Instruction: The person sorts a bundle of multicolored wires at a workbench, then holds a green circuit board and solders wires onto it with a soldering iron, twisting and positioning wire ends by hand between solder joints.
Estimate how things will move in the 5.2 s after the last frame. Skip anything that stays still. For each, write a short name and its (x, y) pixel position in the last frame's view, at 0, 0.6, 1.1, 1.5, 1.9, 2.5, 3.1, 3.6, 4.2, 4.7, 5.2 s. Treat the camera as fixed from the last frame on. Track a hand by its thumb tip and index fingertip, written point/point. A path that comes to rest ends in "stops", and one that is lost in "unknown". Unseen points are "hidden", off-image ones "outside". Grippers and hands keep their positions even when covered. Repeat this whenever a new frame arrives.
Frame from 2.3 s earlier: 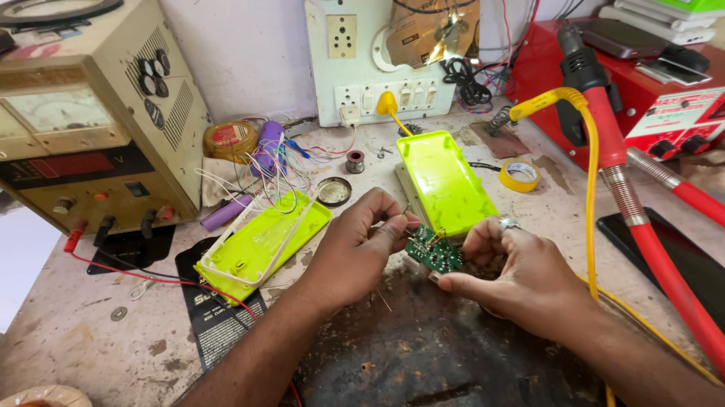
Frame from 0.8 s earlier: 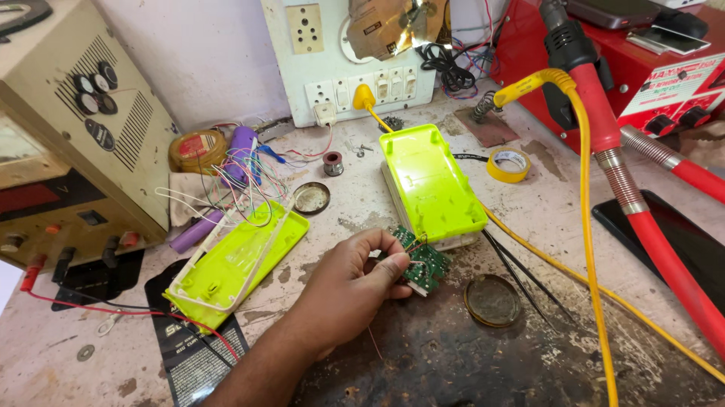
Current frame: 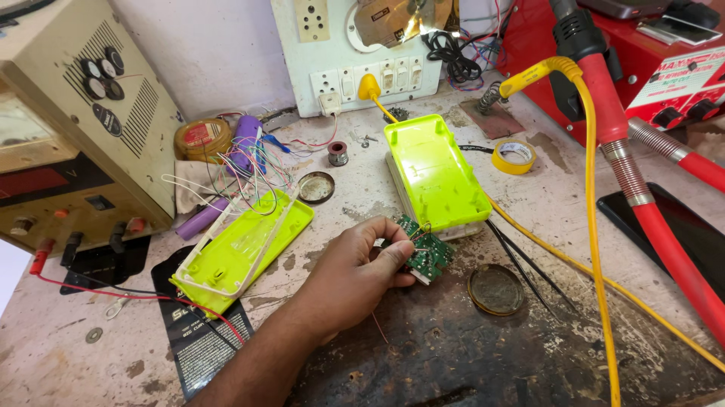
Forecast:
yellow soldering iron: (520, 81) (520, 81) (523, 78) (590, 81) (675, 270) (599, 393) (561, 368) (552, 358) (546, 358) stops
thin pink lead wire: (379, 328) (368, 323) (380, 329) (410, 237) stops
left hand: (410, 249)/(410, 252) (405, 249)/(402, 255) (404, 248)/(398, 248) stops
right hand: (585, 384)/(521, 357) (542, 143)/(599, 111) (521, 69)/(540, 55) (602, 97)/(609, 81) (610, 319)/(614, 326) (594, 377)/(594, 385) (584, 385)/(581, 391) (574, 389)/(569, 394) (575, 396)/(567, 397) (582, 399)/(574, 398) (575, 390)/(576, 399)

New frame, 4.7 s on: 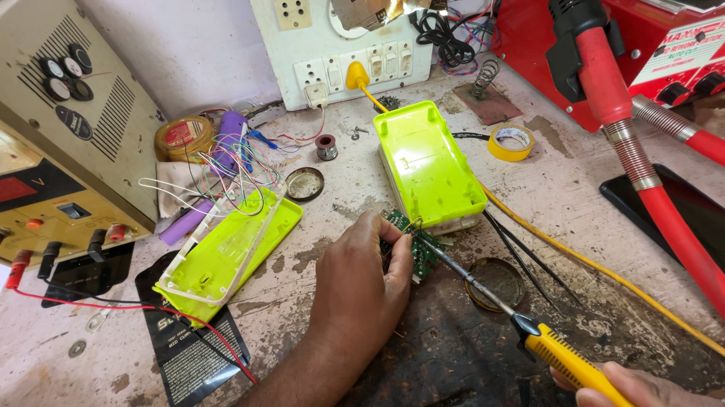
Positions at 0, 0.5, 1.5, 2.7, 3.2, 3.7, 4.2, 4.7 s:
green circuit board: (418, 248) (419, 248) (416, 246) (416, 248) (419, 251) (414, 242) (415, 234) (408, 228)
yellow soldering iron: (549, 346) (547, 348) (570, 371) (601, 353) (647, 304) (469, 184) (474, 162) (485, 161)
left hand: (405, 241)/(391, 240) (405, 242)/(391, 242) (402, 241)/(387, 241) (389, 267)/(389, 262) (390, 264)/(389, 260) (390, 244)/(384, 244) (393, 250)/(392, 244) (407, 267)/(397, 258)
right hand: (588, 385)/(581, 385) (582, 376)/(583, 385) (606, 361)/(617, 363) (620, 347)/(638, 344) (610, 344)/(646, 326) (419, 276)/(447, 210) (410, 262)/(443, 191) (418, 264)/(454, 193)

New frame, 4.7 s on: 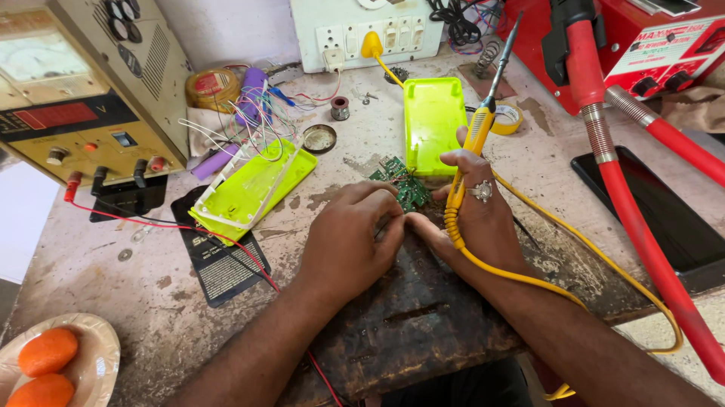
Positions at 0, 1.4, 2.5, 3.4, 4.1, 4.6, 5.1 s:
yellow soldering iron: (477, 132) (578, 194) (567, 307) (553, 301) (548, 300) stops
right hand: (410, 221)/(447, 159) (529, 240)/(573, 196) (603, 320)/(615, 327) (578, 313)/(593, 309) (573, 313)/(590, 305) (561, 311)/(583, 302) (555, 315)/(577, 303)

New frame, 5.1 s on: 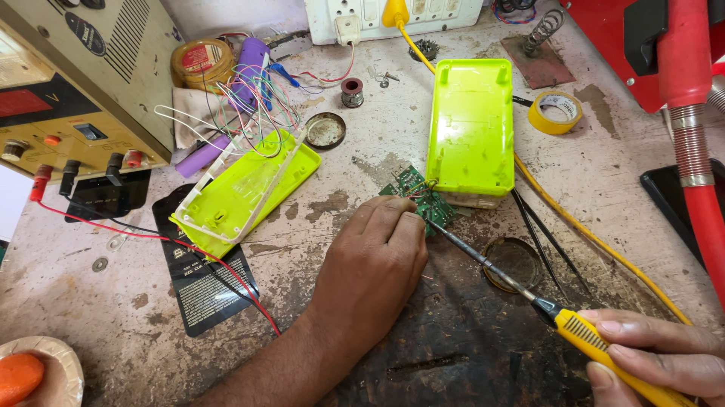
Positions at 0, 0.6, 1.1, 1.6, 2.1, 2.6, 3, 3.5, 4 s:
yellow soldering iron: (575, 329) (579, 329) (583, 324) (598, 311) (592, 312) (585, 319) (589, 320) (581, 321) (595, 320)
right hand: (588, 350)/(617, 344) (601, 349)/(629, 343) (615, 346)/(634, 343) (654, 333)/(656, 325) (649, 328)/(646, 331) (637, 345)/(644, 347) (638, 347)/(646, 349) (631, 341)/(638, 354) (655, 345)/(657, 352)

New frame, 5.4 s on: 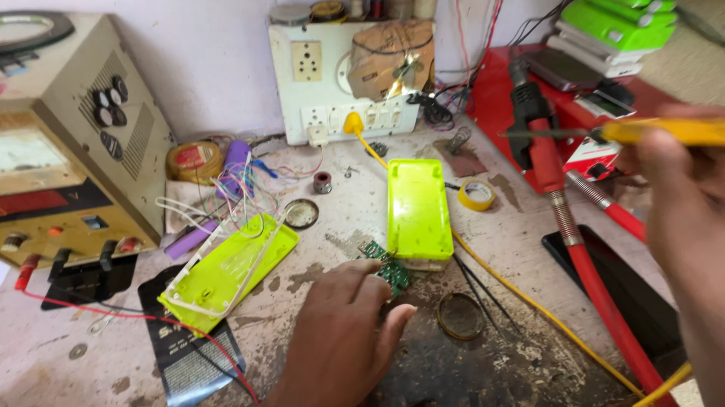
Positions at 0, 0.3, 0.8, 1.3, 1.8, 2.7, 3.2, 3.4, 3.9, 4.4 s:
green circuit board: (387, 269) (387, 269) (387, 269) (383, 267) (405, 268) (402, 259) (390, 254) (385, 252) (368, 245) (368, 245)
yellow soldering iron: (640, 131) (549, 96) (488, 139) stops
thin pink lead wire: hidden (367, 319) (367, 319) (381, 292) (483, 253) (445, 235) (444, 243) (445, 238) (430, 250) (433, 255)
left hand: (405, 311)/(381, 295) (348, 261)/(340, 260) (394, 305)/(346, 269) (373, 289)/(367, 272) (408, 299)/(373, 217) (412, 283)/(408, 220) (454, 268)/(439, 227) (437, 258)/(432, 237) (426, 259)/(419, 256) (427, 264)/(421, 262)
right hand: (655, 164)/(660, 151) (543, 98)/(552, 91) (478, 194)/(504, 164) (395, 329)/(389, 305) (458, 255)/(448, 247) (485, 223)/(478, 220) (459, 245)/(454, 235) (454, 247)/(453, 232) (440, 264)/(437, 252) (451, 261)/(466, 231)

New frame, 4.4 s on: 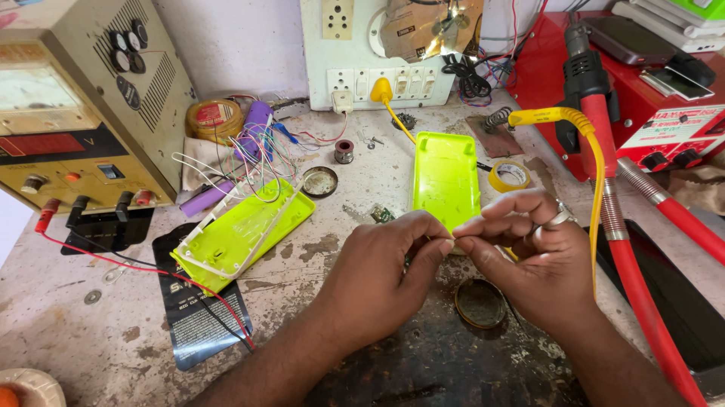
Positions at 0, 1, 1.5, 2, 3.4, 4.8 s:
thin pink lead wire: (453, 239) (452, 244) (448, 244) hidden (439, 256) (451, 270)
left hand: (445, 246)/(440, 245) (445, 250)/(435, 252) (441, 253)/(434, 253) (450, 250)/(448, 250) (433, 239)/(424, 239) (446, 256)/(439, 257)
right hand: (471, 247)/(492, 216) (461, 258)/(479, 246) (453, 254)/(477, 248) (463, 251)/(474, 238) (457, 267)/(448, 245) (469, 262)/(497, 222)

